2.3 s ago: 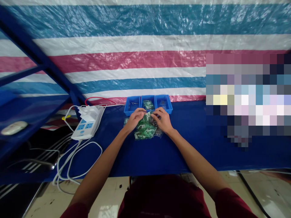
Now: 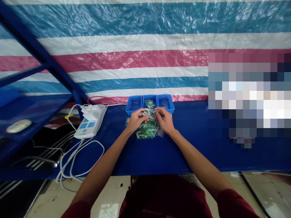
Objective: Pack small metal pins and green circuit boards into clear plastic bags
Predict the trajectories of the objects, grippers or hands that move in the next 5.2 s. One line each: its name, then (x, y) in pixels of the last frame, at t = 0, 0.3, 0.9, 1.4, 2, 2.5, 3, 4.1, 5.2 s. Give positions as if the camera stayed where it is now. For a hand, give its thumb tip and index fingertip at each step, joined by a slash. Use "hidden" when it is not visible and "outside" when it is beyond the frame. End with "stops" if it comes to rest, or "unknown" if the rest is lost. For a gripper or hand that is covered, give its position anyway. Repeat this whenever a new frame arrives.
bagged green circuit board: (151, 113) (150, 114) (149, 113) (146, 108) hidden hidden hidden hidden hidden
left hand: (150, 115)/(148, 113) (147, 112)/(147, 113) (147, 112)/(145, 112) (147, 106)/(145, 108) (146, 123)/(146, 114) (150, 135)/(149, 119) (148, 125)/(147, 115) (149, 127)/(146, 117) (147, 125)/(145, 117)
right hand: (156, 114)/(153, 111) (154, 116)/(150, 114) (154, 116)/(150, 111) (156, 111)/(153, 113) (160, 116)/(158, 115) (154, 133)/(154, 118) (152, 128)/(153, 115) (163, 139)/(165, 135) (155, 134)/(159, 131)

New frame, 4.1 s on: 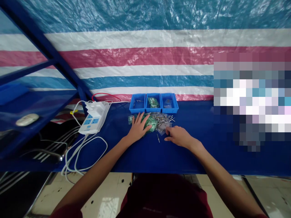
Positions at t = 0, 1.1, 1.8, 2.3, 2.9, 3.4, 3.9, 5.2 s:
left hand: (151, 126)/(149, 115) (150, 123)/(148, 115) (150, 123)/(148, 114) (153, 110)/(154, 110) (152, 113)/(152, 114) (151, 112)/(150, 119) (153, 114)/(151, 120) (154, 116)/(152, 115)
right hand: (165, 138)/(167, 134) (158, 133)/(161, 130) (162, 131)/(161, 128) (162, 112)/(161, 114) (157, 111)/(156, 112) (156, 113)/(155, 115) (157, 113)/(156, 118) (157, 114)/(155, 115)

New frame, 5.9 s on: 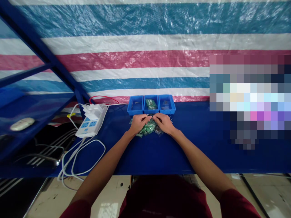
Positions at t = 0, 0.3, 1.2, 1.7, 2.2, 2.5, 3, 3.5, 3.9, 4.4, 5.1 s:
small metal pin: (152, 117) (152, 117) (152, 114) (153, 114) (151, 115) (152, 117) (151, 116) (137, 105) hidden hidden hidden
left hand: (151, 117)/(148, 123) (151, 116)/(148, 123) (151, 116)/(151, 115) (150, 116)/(151, 116) (149, 116)/(152, 115) (151, 117)/(151, 118) (151, 117)/(150, 120) (138, 107)/(136, 106) (148, 113)/(149, 114) (149, 111)/(150, 113) (149, 115)/(150, 116)
right hand: (153, 117)/(153, 121) (153, 117)/(154, 123) (155, 114)/(154, 118) (156, 112)/(156, 117) (154, 115)/(154, 119) (153, 116)/(153, 120) (153, 117)/(152, 121) (157, 115)/(156, 117) (154, 120)/(156, 120) stops

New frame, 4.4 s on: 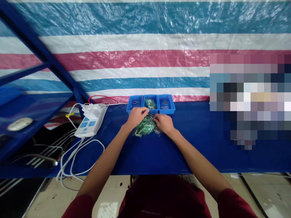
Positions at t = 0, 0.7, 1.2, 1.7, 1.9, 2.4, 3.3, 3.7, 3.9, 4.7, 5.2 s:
small metal pin: hidden hidden (156, 113) (154, 114) (152, 115) (152, 115) (151, 115) (150, 116) (150, 116) (136, 105) hidden
left hand: (149, 110)/(149, 112) (148, 115)/(149, 115) (149, 115)/(150, 114) (153, 118)/(151, 117) (152, 118)/(151, 120) (151, 116)/(150, 119) (152, 117)/(150, 115) (150, 116)/(150, 118) (149, 115)/(149, 119) (136, 107)/(136, 105) (144, 113)/(145, 112)
right hand: (155, 119)/(155, 120) (155, 120)/(155, 119) (157, 112)/(156, 112) (155, 112)/(158, 116) (153, 113)/(156, 118) (153, 115)/(156, 123) (152, 116)/(153, 122) (153, 116)/(153, 121) (152, 117)/(152, 122) (155, 116)/(156, 119) (154, 123)/(156, 126)

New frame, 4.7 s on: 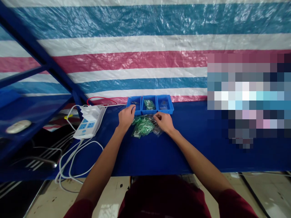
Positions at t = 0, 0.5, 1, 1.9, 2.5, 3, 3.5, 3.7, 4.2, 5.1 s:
bagged green circuit board: hidden hidden (151, 113) (152, 114) (152, 114) (151, 113) (148, 105) hidden hidden hidden
left hand: (135, 108)/(136, 106) (143, 113)/(144, 113) (150, 116)/(149, 117) (151, 117)/(150, 116) (150, 115)/(150, 115) (150, 114)/(149, 112) (147, 103)/(147, 98) (148, 122)/(149, 115) (146, 135)/(147, 119) (148, 129)/(146, 116)
right hand: (154, 116)/(155, 120) (153, 124)/(155, 127) (158, 112)/(156, 115) (155, 114)/(155, 112) (155, 114)/(154, 115) (156, 113)/(156, 112) (158, 112)/(155, 113) (156, 115)/(154, 113) (153, 135)/(153, 118) (152, 131)/(154, 117)

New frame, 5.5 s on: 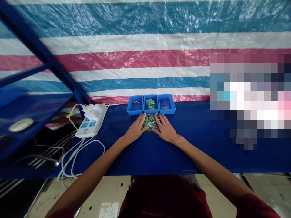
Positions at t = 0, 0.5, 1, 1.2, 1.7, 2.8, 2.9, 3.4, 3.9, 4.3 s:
bagged green circuit board: hidden hidden (148, 111) (149, 111) (152, 112) stops
left hand: (149, 127)/(147, 114) (145, 121)/(146, 114) (144, 114)/(148, 110) (148, 110)/(151, 108) (150, 114)/(149, 110) (152, 117)/(151, 115) (151, 117)/(151, 116) (150, 114)/(147, 120) (151, 116)/(149, 115) (151, 116)/(149, 118)
right hand: (152, 129)/(155, 117) (152, 129)/(156, 115) (154, 127)/(156, 115) (157, 116)/(156, 111) (156, 112)/(155, 115) (154, 116)/(155, 118) (154, 116)/(155, 118) (157, 117)/(151, 112) (155, 116)/(157, 120) (157, 115)/(153, 113)

